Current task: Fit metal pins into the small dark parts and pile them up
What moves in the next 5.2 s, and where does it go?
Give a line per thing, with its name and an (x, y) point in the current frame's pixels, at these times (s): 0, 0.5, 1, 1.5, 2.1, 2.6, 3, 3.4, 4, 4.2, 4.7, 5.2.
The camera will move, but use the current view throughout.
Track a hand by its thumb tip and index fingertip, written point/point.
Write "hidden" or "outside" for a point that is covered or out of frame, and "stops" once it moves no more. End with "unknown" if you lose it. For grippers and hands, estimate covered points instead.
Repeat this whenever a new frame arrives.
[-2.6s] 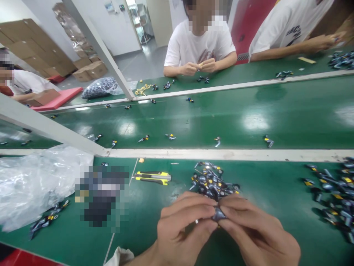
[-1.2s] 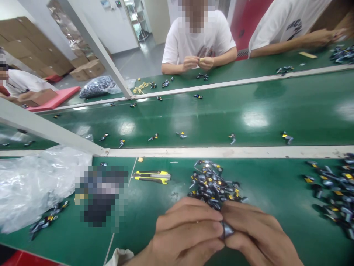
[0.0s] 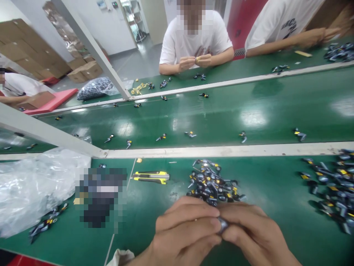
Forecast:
dark earbud with yellow tab: (300, 134) (300, 134) (300, 134) (309, 127) hidden hidden hidden hidden hidden hidden hidden hidden
dark earbud with yellow tab: (129, 143) (129, 143) (129, 143) (129, 143) (129, 143) (129, 143) (129, 143) (147, 139) hidden hidden hidden hidden
dark earbud with yellow tab: (110, 138) (110, 138) (110, 138) (110, 138) (110, 138) (110, 138) (110, 138) (110, 138) (118, 135) (124, 132) hidden hidden
left hand: (220, 236)/(225, 227) (237, 241)/(227, 235) (208, 207)/(217, 205) (212, 194)/(217, 194) (185, 137)/(183, 130) (187, 164)/(190, 165) (197, 154)/(205, 146) (160, 139)/(158, 133) (164, 142)/(164, 138) (199, 181)/(207, 181) (228, 147)/(244, 136) (217, 136)/(217, 124)
right hand: (220, 232)/(219, 246) (228, 218)/(226, 236) (220, 179)/(226, 195) (294, 127)/(297, 120) (191, 134)/(191, 128) (196, 166)/(196, 166) (198, 157)/(196, 152) (208, 157)/(208, 157) (206, 161)/(203, 159) (209, 159)/(208, 149) (217, 137)/(232, 125) (226, 145)/(229, 125)

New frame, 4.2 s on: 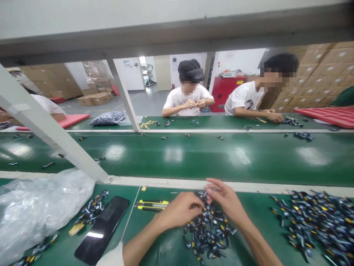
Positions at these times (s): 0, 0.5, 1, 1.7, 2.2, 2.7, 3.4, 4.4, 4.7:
dark earbud with yellow tab: (170, 166) (218, 169) (216, 170) (212, 160) (209, 163) (209, 162) stops
left hand: (199, 209)/(205, 208) (217, 180)/(223, 176) (212, 174)/(212, 168) (210, 169)/(215, 168) (210, 169)/(212, 167) (209, 172)/(214, 165) (209, 171)/(217, 166) (208, 170)/(214, 164) (208, 171)/(213, 163)
right hand: (207, 189)/(205, 182) (213, 175)/(218, 169) (216, 179)/(217, 169) (209, 174)/(211, 176) (208, 172)/(204, 169) (213, 167)/(210, 168) (212, 168)/(208, 164) (212, 164)/(209, 166) (211, 169)/(211, 165)

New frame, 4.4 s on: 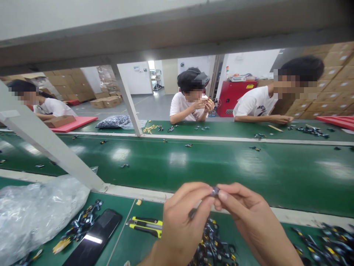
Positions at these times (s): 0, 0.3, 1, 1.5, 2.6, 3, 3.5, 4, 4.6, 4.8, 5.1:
dark earbud with yellow tab: (215, 191) (213, 194) (217, 198) (217, 200) (222, 205) (229, 238) hidden hidden hidden hidden hidden
dark earbud with yellow tab: (124, 166) (124, 166) (124, 166) (124, 166) (124, 166) (124, 166) (144, 166) (203, 180) (219, 188) (218, 192) (217, 196)
left hand: (209, 199)/(218, 193) (210, 200)/(216, 192) (212, 204)/(221, 193) (211, 204)/(222, 193) (217, 213)/(226, 206) (243, 261)/(238, 197) (169, 163)/(168, 158) (201, 173)/(199, 171) (212, 194)/(223, 184) (213, 197)/(226, 189) (213, 202)/(226, 190)
right hand: (215, 191)/(211, 192) (213, 198)/(214, 192) (221, 204)/(217, 202) (222, 205)/(217, 203) (221, 199)/(220, 210) (226, 219)/(224, 235) (211, 179)/(211, 183) (205, 185)/(206, 176) (218, 191)/(214, 179) (218, 194)/(215, 182) (215, 201)/(214, 185)

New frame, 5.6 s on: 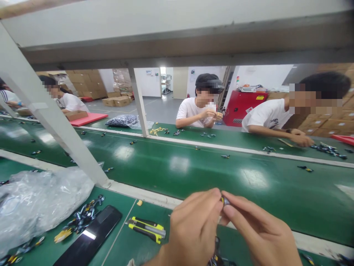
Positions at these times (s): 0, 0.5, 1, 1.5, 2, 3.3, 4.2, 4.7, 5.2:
dark earbud with yellow tab: (225, 201) (225, 200) (225, 202) (227, 204) (225, 206) (232, 204) (233, 204) (230, 202) (234, 209)
left hand: (216, 205)/(229, 198) (218, 205)/(232, 210) (214, 202)/(227, 219) (220, 207)/(228, 201) (228, 209)/(229, 196) (232, 213)/(247, 201) (226, 212)/(248, 210) (224, 208)/(240, 198) (232, 218)/(246, 209)
right hand: (224, 208)/(221, 194) (223, 204)/(221, 193) (223, 205)/(218, 194) (226, 208)/(222, 198) (223, 212)/(221, 204) (228, 209)/(229, 200) (228, 210)/(228, 204) (229, 207)/(226, 197) (231, 212)/(233, 209)

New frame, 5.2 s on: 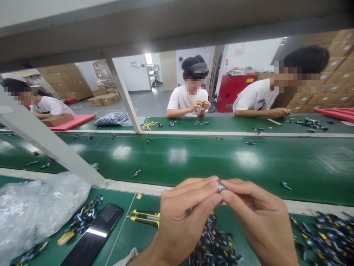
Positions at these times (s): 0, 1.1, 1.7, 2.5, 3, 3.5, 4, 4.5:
dark earbud with yellow tab: (221, 188) (226, 194) (226, 193) (258, 252) (215, 175) hidden hidden hidden
dark earbud with yellow tab: (136, 174) (136, 174) (136, 174) (136, 174) (136, 174) (170, 170) (214, 172) hidden
left hand: (219, 197)/(229, 186) (224, 202)/(236, 192) (222, 206)/(235, 196) outside/(268, 205) (194, 180)/(194, 167) (173, 170)/(173, 164) (207, 183)/(206, 159) (221, 192)/(215, 174)
right hand: (219, 191)/(219, 188) (223, 198)/(226, 198) (220, 198)/(222, 200) unknown

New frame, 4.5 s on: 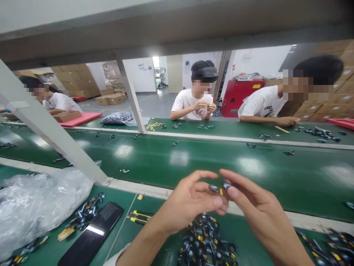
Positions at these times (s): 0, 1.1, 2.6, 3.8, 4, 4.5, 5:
dark earbud with yellow tab: (220, 189) (223, 188) (223, 199) (232, 188) (233, 189) (229, 187) (230, 190)
left hand: (228, 199)/(222, 180) (225, 200)/(223, 188) (216, 193)/(228, 197) (224, 198)/(227, 195) (217, 196)/(231, 191) (215, 193)/(228, 186) (216, 193)/(229, 187)
right hand: (225, 187)/(216, 174) (230, 191)/(224, 186) (218, 194)/(213, 195) (228, 187)/(219, 182) (228, 188)/(220, 183) (225, 193)/(215, 182) (223, 192)/(215, 178)

